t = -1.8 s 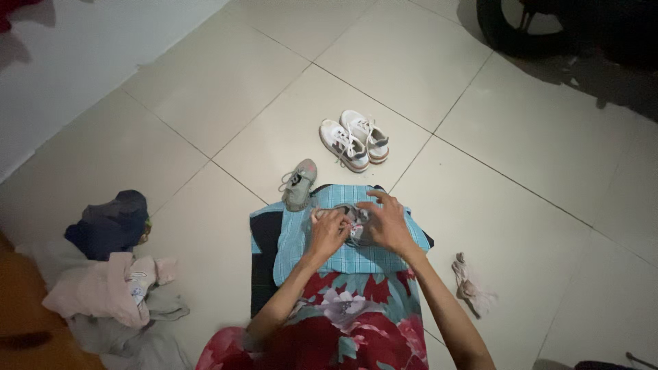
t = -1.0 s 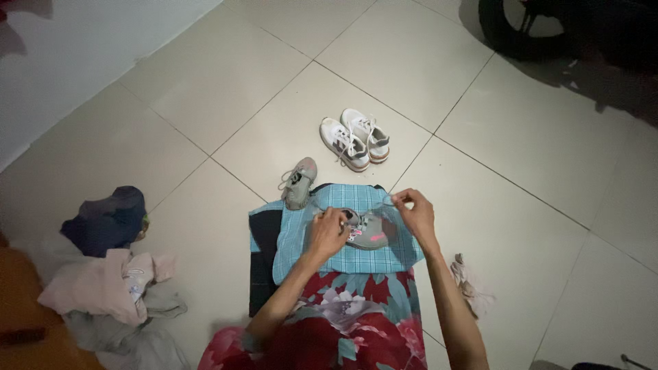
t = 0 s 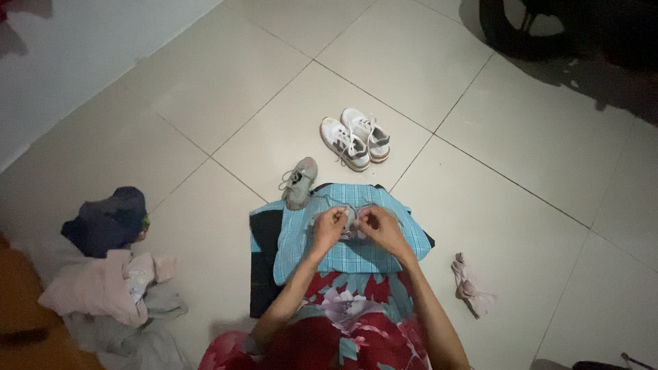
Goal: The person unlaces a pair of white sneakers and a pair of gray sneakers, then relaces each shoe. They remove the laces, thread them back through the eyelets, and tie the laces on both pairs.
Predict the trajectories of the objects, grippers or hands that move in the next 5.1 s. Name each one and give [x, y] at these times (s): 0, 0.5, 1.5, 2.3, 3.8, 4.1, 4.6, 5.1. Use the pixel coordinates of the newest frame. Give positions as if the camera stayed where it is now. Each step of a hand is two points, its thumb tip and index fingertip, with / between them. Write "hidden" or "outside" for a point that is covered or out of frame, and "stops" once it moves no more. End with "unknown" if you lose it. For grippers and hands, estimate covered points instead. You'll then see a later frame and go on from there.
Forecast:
gray sneaker with pink trim: [352, 224] [354, 224] [354, 216] [351, 206] [352, 213] stops
gray shoelace: [357, 210] [357, 222] [354, 224] [354, 195] [353, 222] [361, 209] [362, 209] [357, 201]
left hand: [346, 213]/[346, 214] [343, 212]/[343, 212] [338, 209]/[336, 206] [343, 197]/[341, 197] [344, 200]/[342, 200] stops
right hand: [359, 224]/[362, 222] [362, 243]/[365, 241] [368, 268]/[366, 265] [353, 203]/[358, 202] [365, 209]/[362, 206] [383, 198]/[377, 184] [378, 199]/[373, 196] [367, 217]/[364, 210]

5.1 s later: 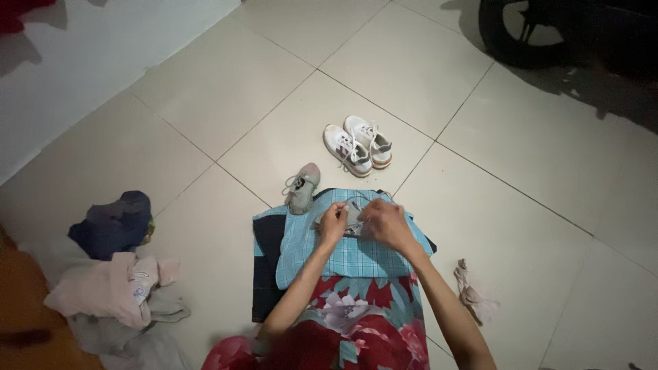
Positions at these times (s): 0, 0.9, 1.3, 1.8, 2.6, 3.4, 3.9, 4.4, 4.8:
gray shoelace: [358, 207] [361, 203] [363, 207] [360, 214] [357, 215] [364, 209] [361, 207] [427, 190] [392, 202]
right hand: [367, 222]/[364, 216] [358, 220]/[362, 216] [361, 220]/[363, 218] [363, 227]/[361, 231] [371, 228]/[362, 229] [374, 201]/[376, 200] [361, 215]/[368, 218] [510, 167]/[498, 172] [401, 193]/[397, 197]

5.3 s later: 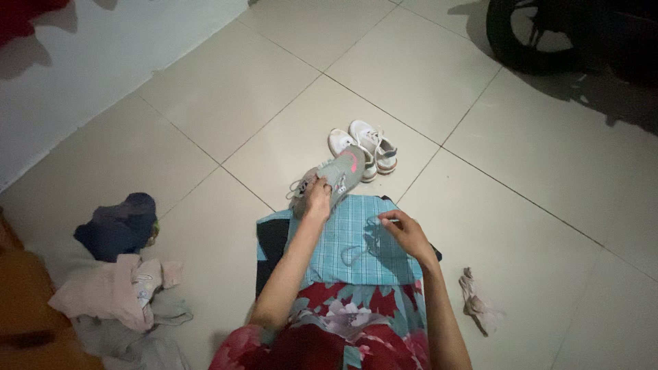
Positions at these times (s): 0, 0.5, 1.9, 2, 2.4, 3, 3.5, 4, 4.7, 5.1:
gray sneaker with pink trim: [335, 179] [327, 150] [346, 164] stops
gray sneaker with pink trim: [301, 191] [301, 191] [303, 189] [303, 191] [292, 201] [343, 229] [341, 230] [338, 234] stops
white sneaker, left foot: [343, 145] [343, 145] [384, 142] [388, 157] stops
white sneaker, right foot: [374, 147] [374, 147] [412, 144] [415, 160] stops
gray shoelace: [296, 189] [296, 189] [303, 175] [301, 179] [298, 197] [343, 225] [342, 226] [351, 225] [342, 236] [345, 226]
left hand: [327, 173]/[326, 168] [323, 148]/[322, 150] [298, 179]/[285, 165] [297, 192]/[284, 180] [288, 191]/[286, 193] [332, 224]/[332, 218] [333, 213]/[339, 205] [337, 217]/[336, 213] [337, 213]/[336, 209] [339, 228]/[337, 215]
right hand: [383, 222]/[380, 219] [369, 180]/[375, 171] [387, 166]/[397, 161] [378, 176]/[383, 172] [376, 219]/[378, 217] [362, 230]/[362, 223] [346, 240]/[356, 234] [376, 228]/[375, 231] [368, 226]/[366, 223] [355, 219]/[357, 217]

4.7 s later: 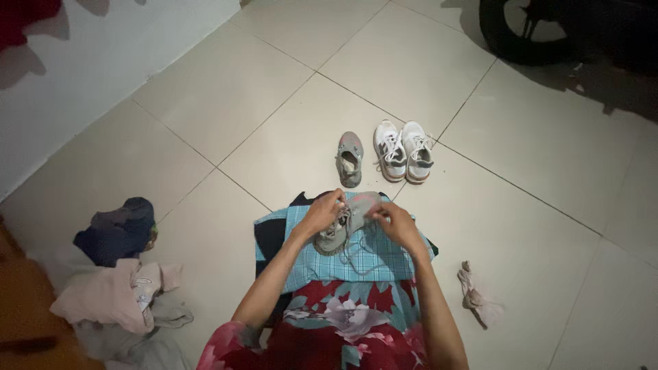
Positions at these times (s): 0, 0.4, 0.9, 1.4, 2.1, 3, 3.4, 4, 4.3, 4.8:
gray shoelace: [349, 224] [351, 215] [365, 209] [373, 207] [355, 210] [351, 214] [352, 216] [346, 214] [346, 213] [353, 214]
left hand: [343, 204]/[341, 201] [345, 218]/[343, 206] [336, 215]/[337, 211] [335, 217]/[349, 210] [353, 203]/[352, 206] [340, 212]/[339, 208] [350, 215]/[348, 212] [325, 196]/[328, 198] [290, 182]/[294, 183] [345, 223]/[341, 224]
right hand: [373, 215]/[371, 212] [360, 210]/[362, 208] [402, 193]/[401, 193] [410, 189]/[412, 187] [361, 210]/[360, 206] [351, 224]/[361, 213] [352, 221]/[358, 218] [368, 216]/[368, 220] [401, 201]/[390, 207] [380, 233]/[388, 233]

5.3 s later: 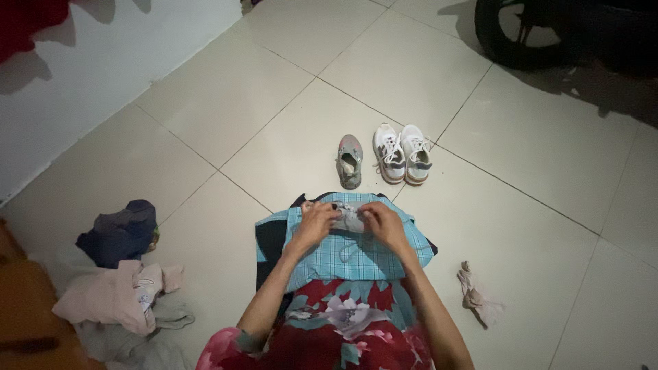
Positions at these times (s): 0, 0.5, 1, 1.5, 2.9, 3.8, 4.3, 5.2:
gray shoelace: [352, 214] [345, 217] [344, 217] [345, 220] [352, 214] [349, 215] [359, 217] [357, 227]
left hand: [332, 223]/[339, 218] [340, 224]/[338, 224] [341, 219]/[340, 221] [341, 220]/[339, 221] [345, 216]/[335, 203] stops
right hand: [365, 214]/[363, 210] [350, 223]/[352, 219] [352, 221]/[352, 218] [354, 227]/[359, 223] [374, 227]/[372, 212] [356, 220]/[356, 223] [388, 200]/[380, 210] [382, 222]/[379, 222]

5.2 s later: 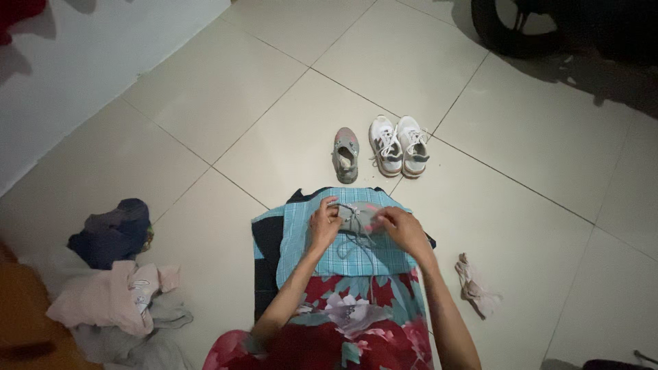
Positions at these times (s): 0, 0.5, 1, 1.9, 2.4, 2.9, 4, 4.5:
gray shoelace: [357, 225] [353, 217] [353, 219] [349, 216] [352, 222] [350, 223] [351, 210] [354, 217]
left hand: [340, 218]/[335, 198] [353, 216]/[346, 206] [347, 215]/[345, 212] [341, 212]/[339, 206] stops
right hand: [381, 220]/[379, 220] [349, 246]/[348, 224] [358, 222]/[363, 218] [354, 220]/[352, 212] [360, 210]/[362, 212] [357, 216]/[358, 211] [350, 213]/[356, 211] [357, 218]/[358, 225]

